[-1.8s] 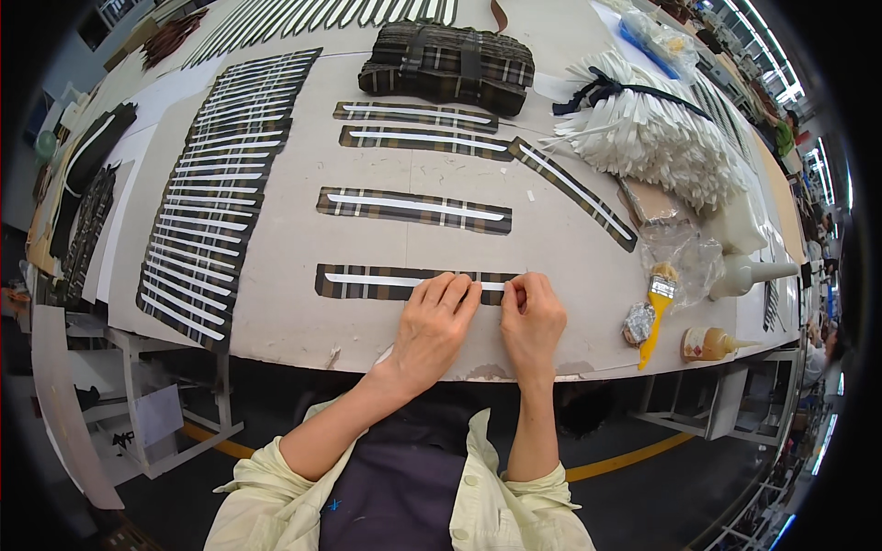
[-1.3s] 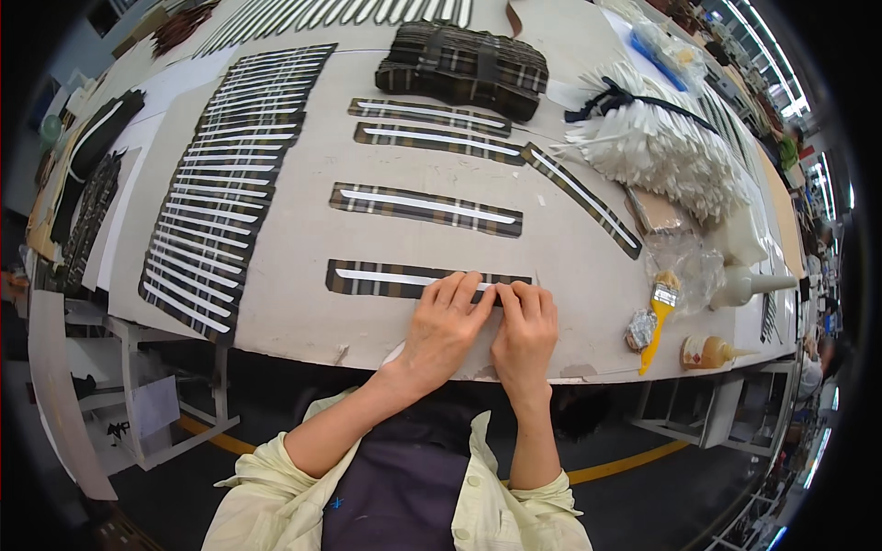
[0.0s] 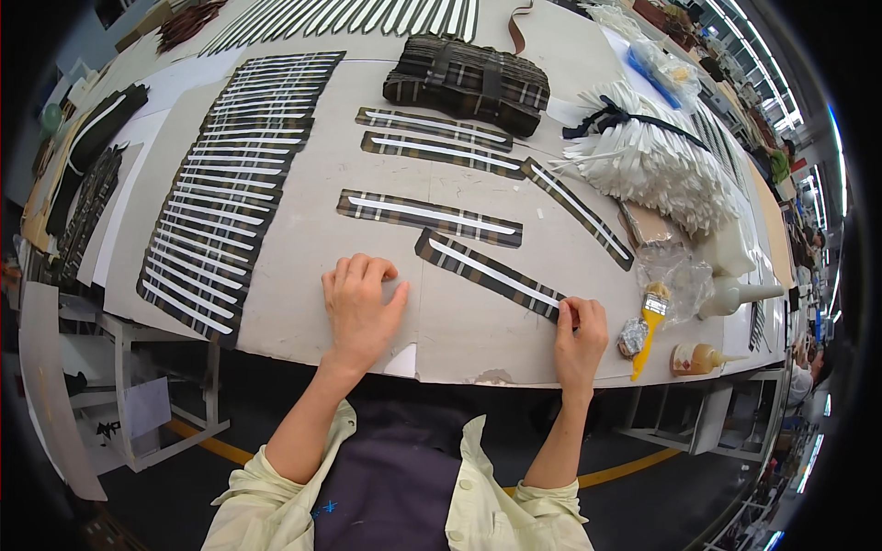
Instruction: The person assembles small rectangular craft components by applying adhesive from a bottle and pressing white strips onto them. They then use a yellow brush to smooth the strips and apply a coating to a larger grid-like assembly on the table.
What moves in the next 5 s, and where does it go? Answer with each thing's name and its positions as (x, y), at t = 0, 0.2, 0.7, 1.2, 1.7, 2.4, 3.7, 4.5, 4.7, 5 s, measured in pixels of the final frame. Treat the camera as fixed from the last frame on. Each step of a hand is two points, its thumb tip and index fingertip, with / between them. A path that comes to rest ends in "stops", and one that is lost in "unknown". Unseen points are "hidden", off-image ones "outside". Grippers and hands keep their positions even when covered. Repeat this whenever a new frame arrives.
plaid fabric strip with white stripe: (493, 274) (495, 274) (479, 281) (465, 276) (462, 275) (434, 186) (432, 203) stops
left hand: (404, 285)/(391, 275) (423, 258)/(412, 247) (394, 268)/(385, 262) (385, 265)/(376, 236) (377, 261)/(370, 234) (348, 179)/(339, 163) (344, 190)/(340, 185) (342, 194)/(340, 181) (327, 164)/(327, 151) (356, 123)/(347, 120)
right hand: (567, 306)/(567, 306) (568, 308)/(570, 308) (584, 321)/(587, 318) (542, 317)/(541, 300) (552, 295)/(557, 291) (524, 193)/(529, 187) (520, 216)/(529, 213) (535, 220)/(538, 207) (548, 196)/(547, 192) (507, 147)/(516, 147)

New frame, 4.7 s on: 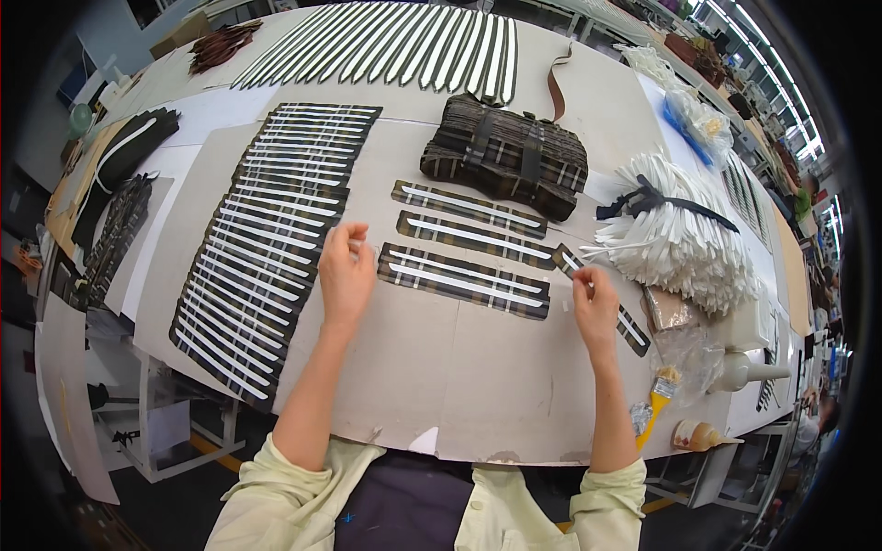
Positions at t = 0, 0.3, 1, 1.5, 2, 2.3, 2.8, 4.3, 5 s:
plaid fabric strip with white stripe: (470, 207) (468, 206) (466, 274) (461, 297) stops
plaid fabric strip with white stripe: (477, 238) (477, 238) (477, 238) (477, 238) (477, 238) (477, 238) (477, 238) (474, 234) (455, 307)
plaid fabric strip with white stripe: (619, 313) (619, 313) (619, 313) (619, 313) (619, 313) (619, 313) (603, 294) (610, 299) (610, 299)
left hand: (362, 243)/(362, 229) (392, 191)/(382, 185) (370, 251)/(358, 247) (375, 280)/(373, 277) (375, 284)/(377, 279) (371, 283)/(372, 271) (451, 282)/(453, 274) (390, 212)/(386, 213) (366, 284)/(363, 278)
right hand: (576, 282)/(575, 279) (540, 224)/(549, 224) (561, 301)/(573, 304) (545, 313)/(552, 313) (543, 318)/(550, 312) (579, 333)/(585, 328) (638, 337)/(646, 333) (557, 246)/(556, 240) (539, 325)/(544, 320)

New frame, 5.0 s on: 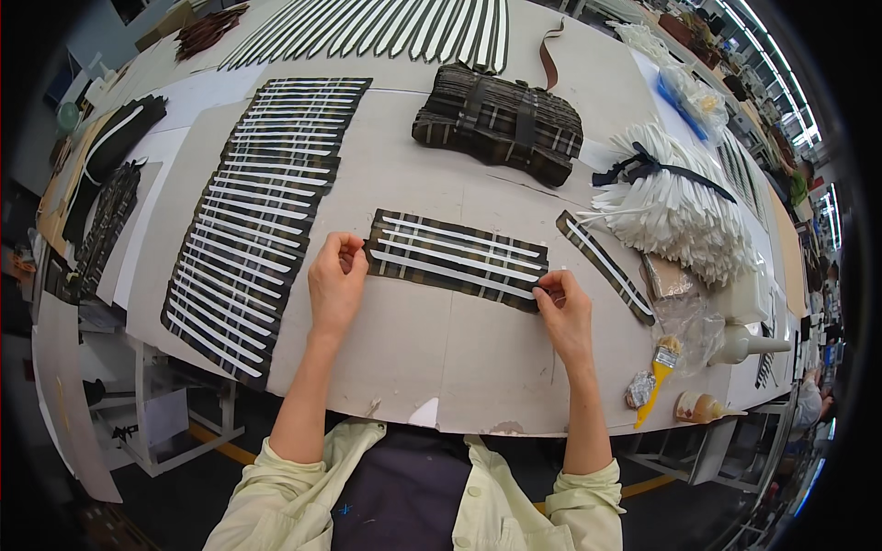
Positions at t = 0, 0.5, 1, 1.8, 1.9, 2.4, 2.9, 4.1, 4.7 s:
plaid fabric strip with white stripe: (609, 264) (609, 264) (609, 264) (609, 264) (609, 264) (609, 264) (609, 264) (614, 240) (490, 207)
left hand: (360, 253)/(356, 246) (360, 254)/(359, 244) (358, 255)/(360, 246) (369, 257)/(361, 256) (370, 258)/(363, 259) (378, 258)/(372, 256) (371, 260)/(372, 256) (530, 205)/(523, 202) (390, 185)/(388, 179)
right hand: (538, 291)/(543, 285) (537, 288)/(543, 283) (547, 288)/(552, 279) (545, 308)/(551, 304) (548, 312)/(553, 307) (554, 301)/(556, 296) (551, 299)/(556, 289) (649, 296)/(656, 293) (558, 232)/(563, 223)

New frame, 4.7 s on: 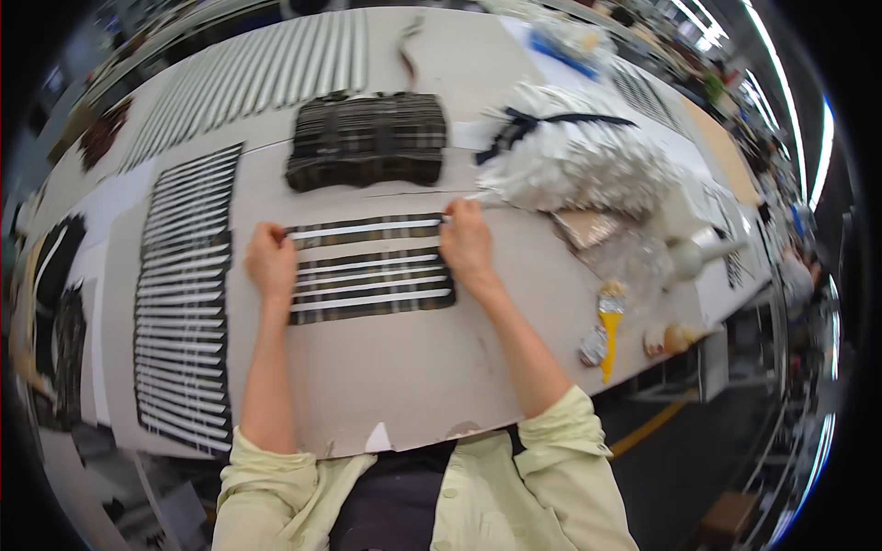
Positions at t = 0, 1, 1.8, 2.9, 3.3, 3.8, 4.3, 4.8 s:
white squeeze bottle with long nozzle: (692, 256) (676, 252) (693, 176) stops
small amber glue bottle: (670, 337) (670, 337) hidden (685, 314) (708, 303) (692, 309) stops
yellow-handled brush: hidden hidden (695, 254) (695, 254) (695, 254) (695, 251) (703, 281) (704, 286)
left hand: (283, 240)/(279, 235) (267, 382)/(268, 389) (292, 401)/(283, 398) (295, 406)/(287, 401) (291, 407)/(281, 399) (291, 410)/(280, 401) (295, 414)/(288, 405) (299, 421)/(295, 413)
right hand: (449, 223)/(450, 213) (695, 230)/(696, 239) (700, 147)/(713, 161) (657, 305)/(681, 313) (693, 281)/(704, 295) (694, 244)/(693, 256) (699, 273)/(699, 276) (703, 275)/(699, 278)

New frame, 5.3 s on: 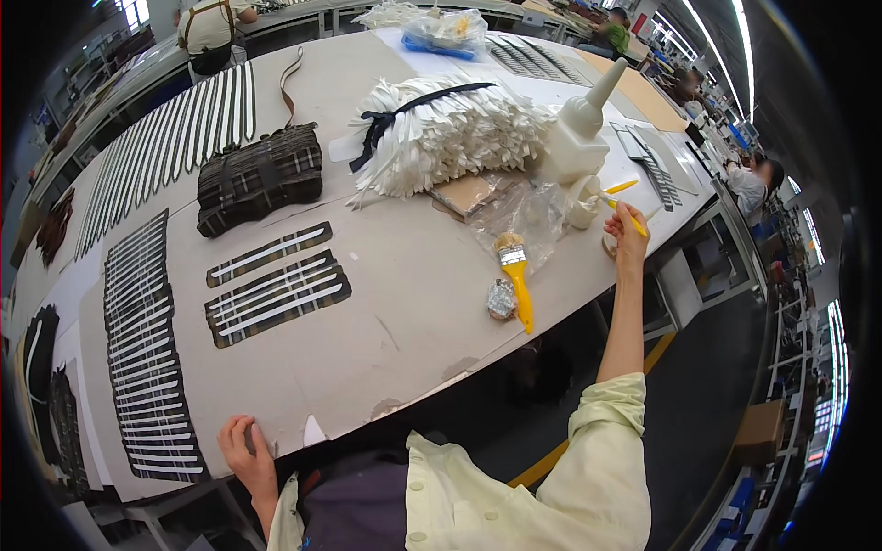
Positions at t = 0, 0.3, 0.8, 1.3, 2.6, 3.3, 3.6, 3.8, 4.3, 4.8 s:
yellow-handled brush: (624, 214) (618, 231) (620, 210) (629, 230) (215, 273) (241, 273) (322, 248) (294, 261) (356, 254) (347, 270)
left hand: (255, 430)/(250, 423) (257, 432)/(251, 425) (243, 424)/(242, 419) (208, 309)/(208, 303) (227, 326)/(219, 312) stops
right hand: (626, 209)/(622, 208) (626, 223)/(619, 222) (623, 208)/(623, 202) (634, 217)/(630, 220) (221, 275)/(225, 271) (253, 270)/(254, 268) (343, 240)/(345, 239) (313, 256)/(315, 252) (376, 252)/(377, 244) (373, 265)/(374, 258)

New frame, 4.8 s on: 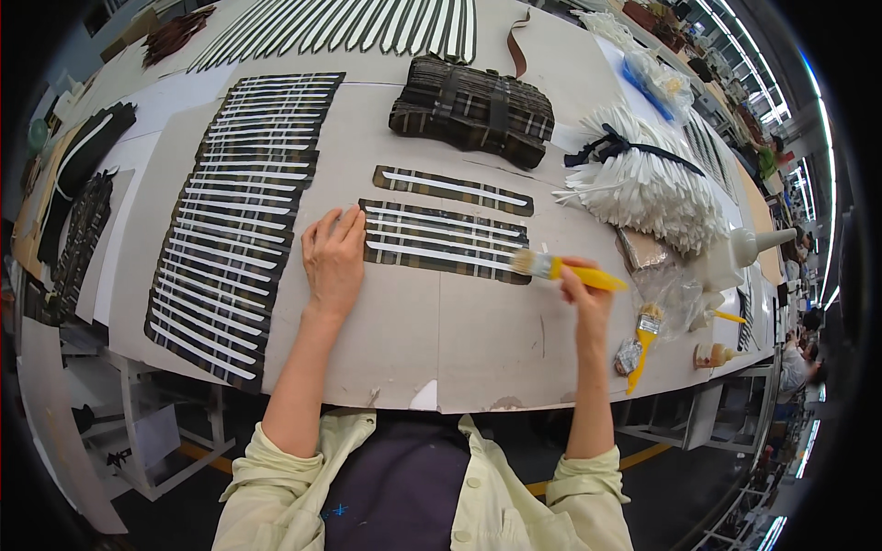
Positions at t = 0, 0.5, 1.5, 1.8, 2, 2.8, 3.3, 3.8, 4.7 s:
yellow-handled brush: (568, 271) (485, 228) (465, 187) (500, 203) (465, 183) (461, 188) (417, 210) (433, 224) (425, 217)
left hand: (362, 233)/(361, 215) (361, 232)/(361, 214) (366, 233)/(366, 214) (367, 235)/(367, 217) (366, 233)/(365, 213) (368, 234)/(363, 222) (367, 233)/(361, 228) (361, 232)/(358, 224) (361, 266)/(365, 256)
right hand: (565, 270)/(565, 263) (485, 228)/(483, 224) (443, 186)/(443, 183) (479, 195)/(479, 193) (456, 179)/(454, 177) (439, 188)/(436, 186) (412, 209)/(411, 207) (422, 222)/(423, 217) (412, 214)/(414, 211)

